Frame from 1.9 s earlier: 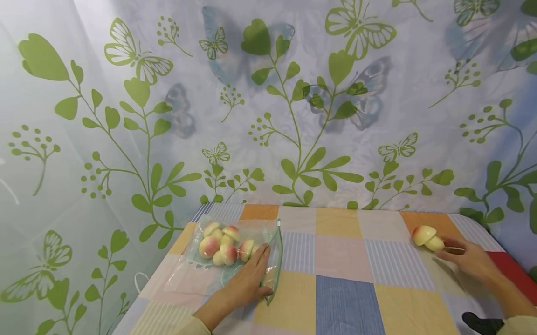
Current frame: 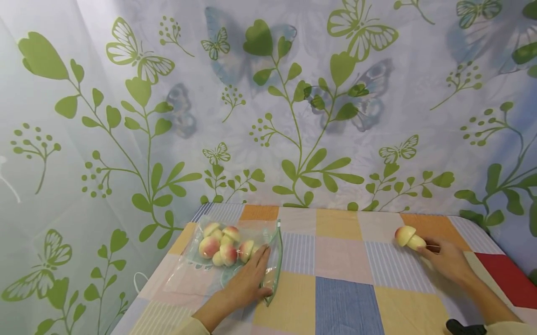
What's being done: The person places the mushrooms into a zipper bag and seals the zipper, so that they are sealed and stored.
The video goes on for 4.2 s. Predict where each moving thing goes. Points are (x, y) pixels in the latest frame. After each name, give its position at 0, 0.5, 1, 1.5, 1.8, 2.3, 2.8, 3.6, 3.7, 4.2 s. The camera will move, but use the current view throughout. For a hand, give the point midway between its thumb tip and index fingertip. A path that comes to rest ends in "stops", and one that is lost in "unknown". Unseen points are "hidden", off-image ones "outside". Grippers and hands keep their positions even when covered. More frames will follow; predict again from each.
yellow mushroom with red-tipped cap: (409, 238) (396, 242) (383, 242) (372, 242) (368, 241) (359, 242) (347, 241) (321, 243) (318, 242) (303, 245)
right hand: (425, 243) (412, 246) (398, 246) (386, 247) (382, 245) (372, 245) (360, 244) (334, 246) (330, 246) (315, 247)

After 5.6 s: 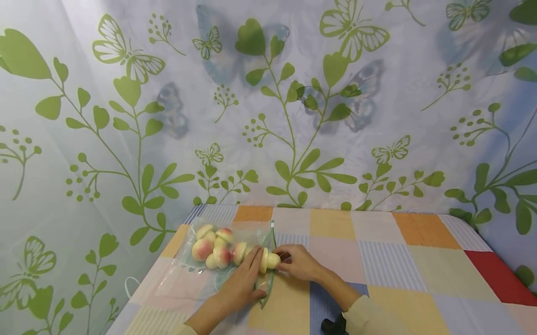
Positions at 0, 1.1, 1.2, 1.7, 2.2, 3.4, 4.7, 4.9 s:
yellow mushroom with red-tipped cap: (267, 261) (257, 251) (257, 251) (249, 252) stops
left hand: (268, 272) (268, 272) (268, 272) (268, 272) (269, 271) (270, 264) (266, 219) (266, 216)
right hand: (276, 263) (268, 256) (268, 255) (264, 254) (267, 253) (278, 236) (275, 239) (274, 239)

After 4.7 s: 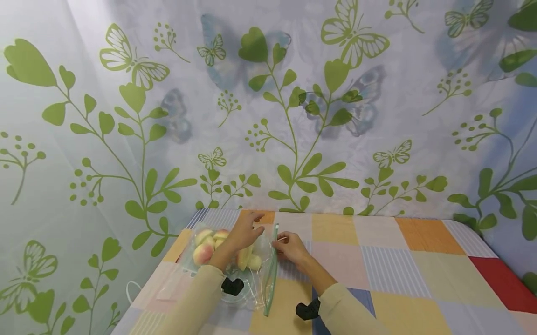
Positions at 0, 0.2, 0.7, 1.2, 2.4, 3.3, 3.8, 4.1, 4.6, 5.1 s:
right hand: (276, 242) (276, 243) (276, 243) (276, 243) (275, 229) (275, 234) (276, 235) (276, 238) (276, 241) (276, 244)

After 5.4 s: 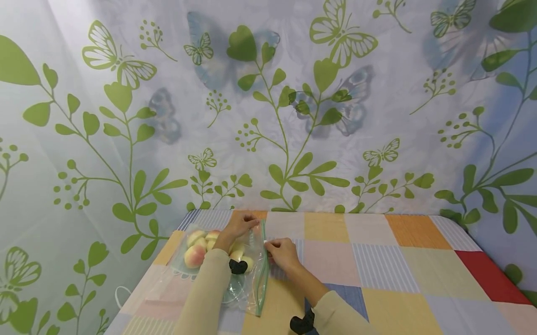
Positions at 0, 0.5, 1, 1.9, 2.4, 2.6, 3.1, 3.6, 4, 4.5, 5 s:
right hand: (268, 246) (268, 248) (268, 249) (268, 252) (268, 254) (268, 255) (268, 259) (267, 262) (267, 265) (266, 269) (266, 273)

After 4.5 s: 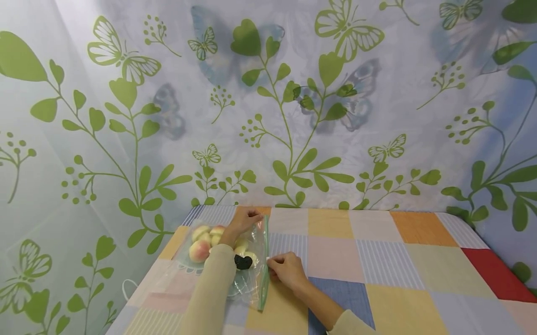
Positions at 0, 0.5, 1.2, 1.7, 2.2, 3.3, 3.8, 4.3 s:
right hand: (270, 264) (270, 268) (269, 272) (269, 275) (268, 276) (268, 284) (268, 293) unknown

